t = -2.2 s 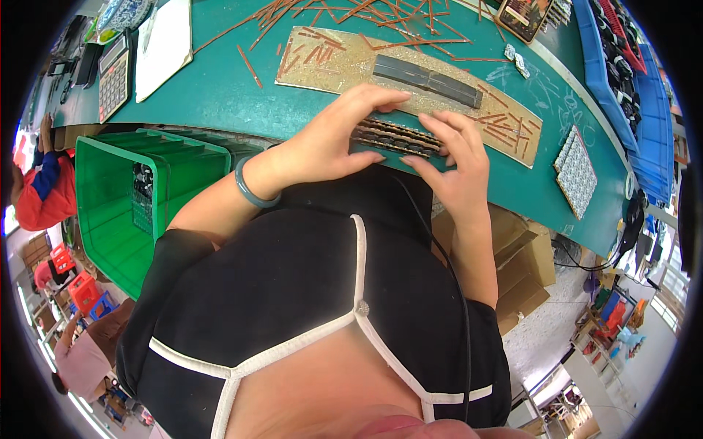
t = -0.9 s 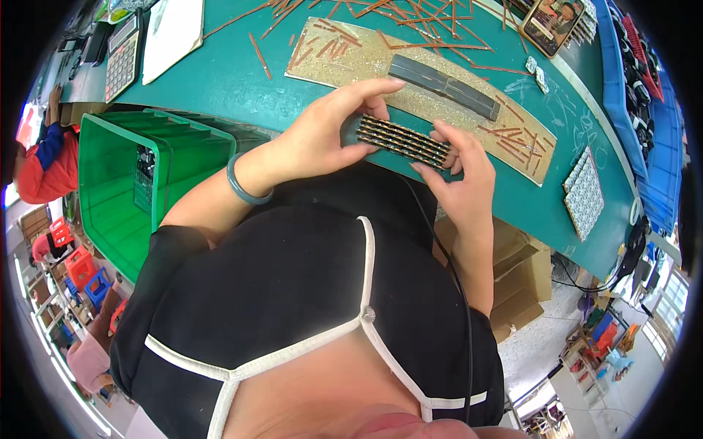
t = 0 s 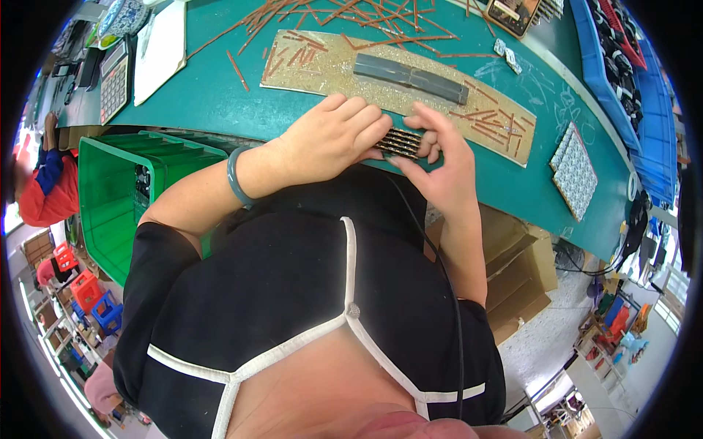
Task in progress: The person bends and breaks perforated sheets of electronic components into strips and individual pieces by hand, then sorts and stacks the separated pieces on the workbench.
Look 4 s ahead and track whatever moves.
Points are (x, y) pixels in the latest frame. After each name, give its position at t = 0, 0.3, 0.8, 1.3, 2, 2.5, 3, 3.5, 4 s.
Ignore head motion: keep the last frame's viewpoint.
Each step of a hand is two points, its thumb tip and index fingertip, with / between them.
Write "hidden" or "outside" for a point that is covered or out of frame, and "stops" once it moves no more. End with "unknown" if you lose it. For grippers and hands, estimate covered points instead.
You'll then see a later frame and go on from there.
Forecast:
stack of circuit board strips: (391, 142) (362, 100) (348, 94) (380, 142) (374, 144) (385, 147) (365, 118) (385, 126) (368, 138)
left hand: (375, 155)/(382, 124) (339, 75)/(383, 104) (323, 66)/(379, 94) (370, 160)/(389, 115) (342, 156)/(361, 113) (377, 164)/(381, 116) (345, 84)/(389, 128) (358, 113)/(378, 116) (346, 155)/(358, 108)
right hand: (401, 162)/(421, 106) (446, 145)/(470, 106) (443, 139)/(463, 106) (399, 161)/(407, 120) (399, 163)/(405, 124) (399, 163)/(406, 127) (440, 141)/(464, 106) (435, 147)/(460, 107) (405, 157)/(414, 115)

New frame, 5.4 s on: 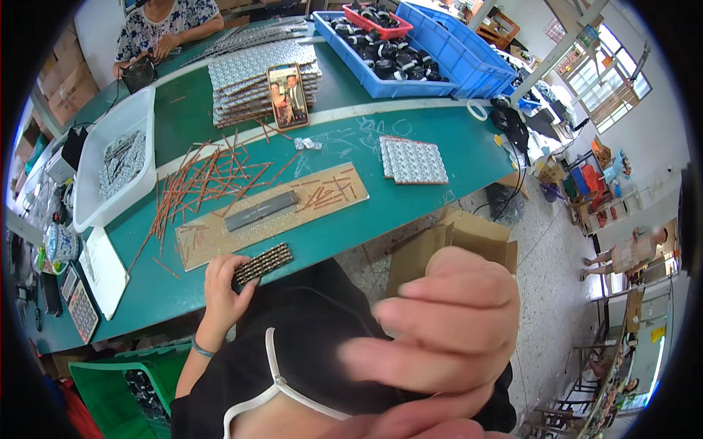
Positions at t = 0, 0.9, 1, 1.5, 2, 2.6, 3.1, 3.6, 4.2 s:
stack of circuit board strips: (263, 264) (268, 259) (265, 258) (266, 264) (276, 260) (235, 241) (238, 245) (268, 264) (263, 263)
left hand: (252, 281)/(244, 262) (256, 276)/(249, 253) (255, 277)/(248, 253) (254, 282)/(248, 258) (279, 278)/(262, 249) (213, 231)/(250, 235) (221, 238)/(252, 238) (271, 284)/(255, 246) (254, 281)/(243, 261)
right hand: (376, 381)/(376, 385) (307, 259)/(295, 226) (304, 254)/(293, 226) (289, 264)/(278, 241) (291, 264)/(279, 241) (306, 240)/(299, 205) (307, 240)/(300, 209) (292, 265)/(278, 242) (290, 266)/(276, 243)

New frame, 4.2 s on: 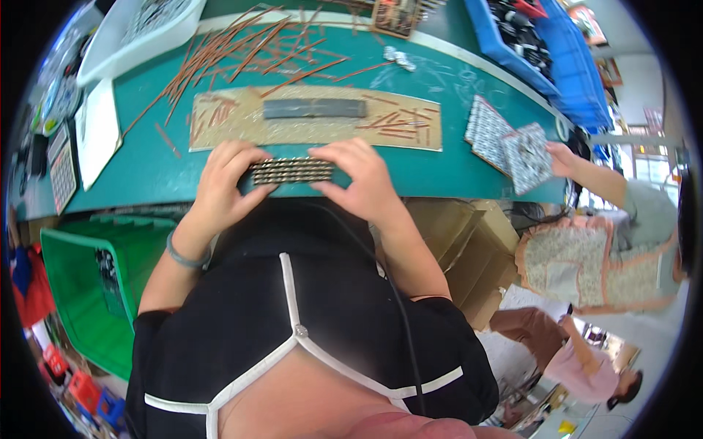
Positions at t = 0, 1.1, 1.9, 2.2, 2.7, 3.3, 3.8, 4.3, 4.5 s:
stack of circuit board strips: (292, 170) (296, 172) (293, 172) (292, 169) (300, 170) (297, 171) (297, 173) (300, 173) (308, 174)
cluster of small white circuit pieces: (399, 58) (406, 66) (584, 211) (577, 213) hidden hidden hidden hidden hidden
left hand: (271, 187)/(268, 160) (271, 186)/(269, 160) (269, 184)/(268, 159) (266, 181)/(266, 157) (274, 184)/(272, 156) (271, 184)/(271, 155) (272, 186)/(271, 157) (296, 196)/(290, 146) (307, 192)/(304, 152)
right hand: (322, 185)/(319, 152) (394, 70)/(401, 60) (582, 210)/(586, 213) (577, 216)/(581, 217) (590, 217)/(594, 218) (371, 375)/(376, 393) (327, 191)/(323, 148) (325, 183)/(320, 153) (327, 185)/(319, 152)

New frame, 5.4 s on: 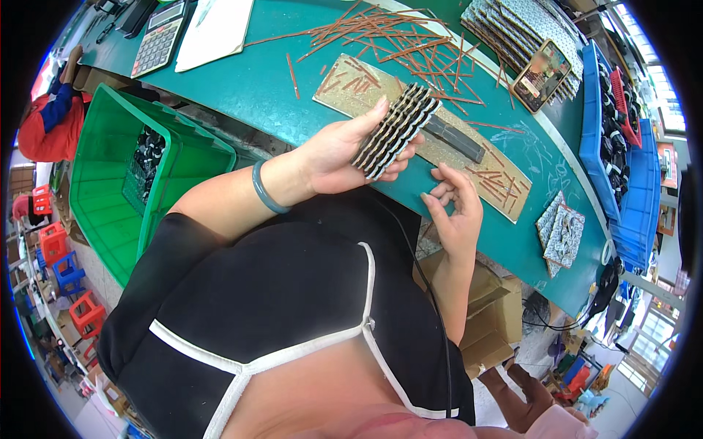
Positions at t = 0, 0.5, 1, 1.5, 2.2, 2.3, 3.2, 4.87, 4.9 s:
stack of circuit board strips: (395, 132) (367, 104) outside hidden hidden hidden hidden hidden hidden
white perforated circuit board sheet: (565, 236) (565, 236) (565, 236) (565, 236) (552, 229) (552, 229) (557, 228) (455, 180) (448, 176)
left hand: (383, 94)/(420, 140) (350, 71)/(394, 100) outside (367, 61)/(389, 36) (370, 117)/(392, 94) (371, 116)/(393, 93) (375, 118)/(395, 95) (404, 182)/(444, 109) (399, 185)/(437, 109)
right hand: (423, 200)/(441, 169) (451, 412)/(446, 431) (450, 226)/(463, 210) (518, 251)/(525, 249) (573, 254)/(572, 254) (569, 255)/(568, 256) (561, 231)/(578, 232) (501, 215)/(497, 211) (495, 210)/(491, 206)

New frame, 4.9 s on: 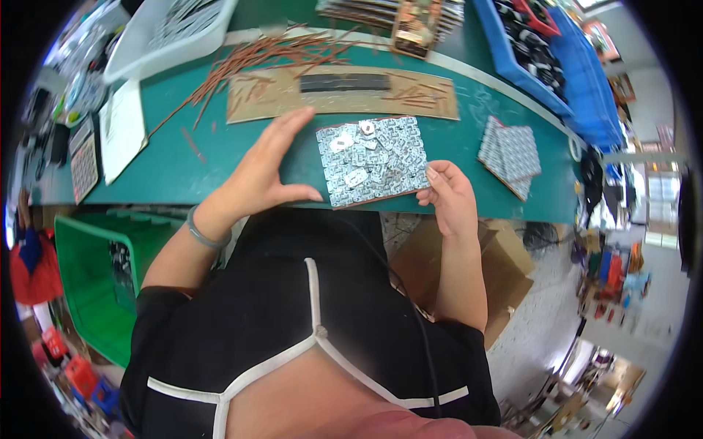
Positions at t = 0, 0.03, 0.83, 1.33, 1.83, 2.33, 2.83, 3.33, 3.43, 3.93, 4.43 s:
white perforated circuit board sheet: (372, 161) (364, 162) (320, 166) stops
small circuit piece with round metal contact: (342, 143) (342, 143) (281, 153) (265, 145) (275, 145) (274, 139) (276, 145) (271, 157) (276, 158) (271, 165) hidden
small circuit piece with round metal contact: hidden hidden hidden (373, 167) (379, 167) (379, 160) (383, 156) (394, 152) (396, 154) (401, 163) (286, 158)
left hand: (317, 193)/(314, 111) (314, 197)/(309, 115) (288, 176)/(289, 142) (273, 159)/(276, 139) (290, 165)/(282, 140) (292, 165)/(281, 141) (287, 159)/(293, 135) (287, 166)/(296, 137) (290, 171)/(296, 143) (280, 171)/(283, 160) (270, 125)/(309, 140)
right hand: (432, 169)/(427, 168) (423, 168)/(419, 167) (360, 171)/(363, 150) (363, 173)/(365, 158) (373, 171)/(372, 156) (373, 169)/(374, 148) (372, 168)/(372, 141) (382, 160)/(396, 127) (381, 162)/(397, 128) (395, 177)/(403, 145) (296, 156)/(303, 136)

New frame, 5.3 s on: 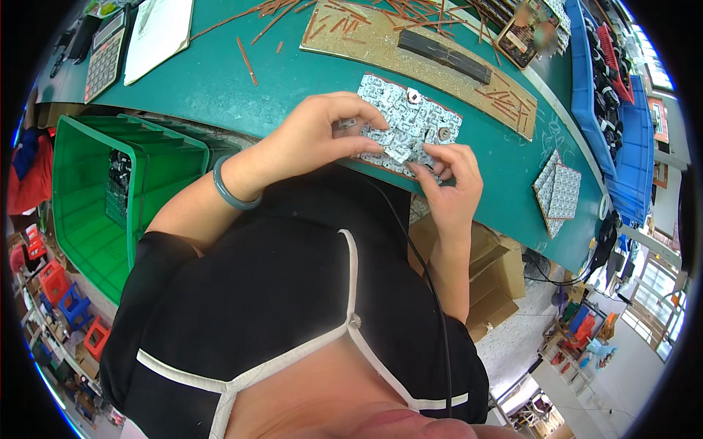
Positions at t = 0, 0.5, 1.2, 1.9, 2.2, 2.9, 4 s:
small circuit piece with round metal contact: hidden hidden (347, 101) (320, 110) (308, 99) (316, 122) hidden
small white circuit piece: (379, 136) (382, 100) (366, 93) (348, 85) (325, 68) (316, 100) hidden
small white circuit piece: (423, 159) (438, 153) (411, 116) (375, 109) (391, 122) (324, 96) hidden
left hand: (367, 147)/(377, 127) (372, 103)/(384, 102) (343, 66)/(367, 78) (333, 70)/(355, 80) (306, 51)/(327, 60) (311, 54)/(339, 80) (356, 116)/(372, 125)
right hand: (412, 166)/(428, 149) (425, 158)/(441, 147) (420, 108)/(414, 95) (368, 115)/(373, 84) (380, 128)/(388, 102) (344, 112)/(339, 87) (405, 159)/(408, 148)

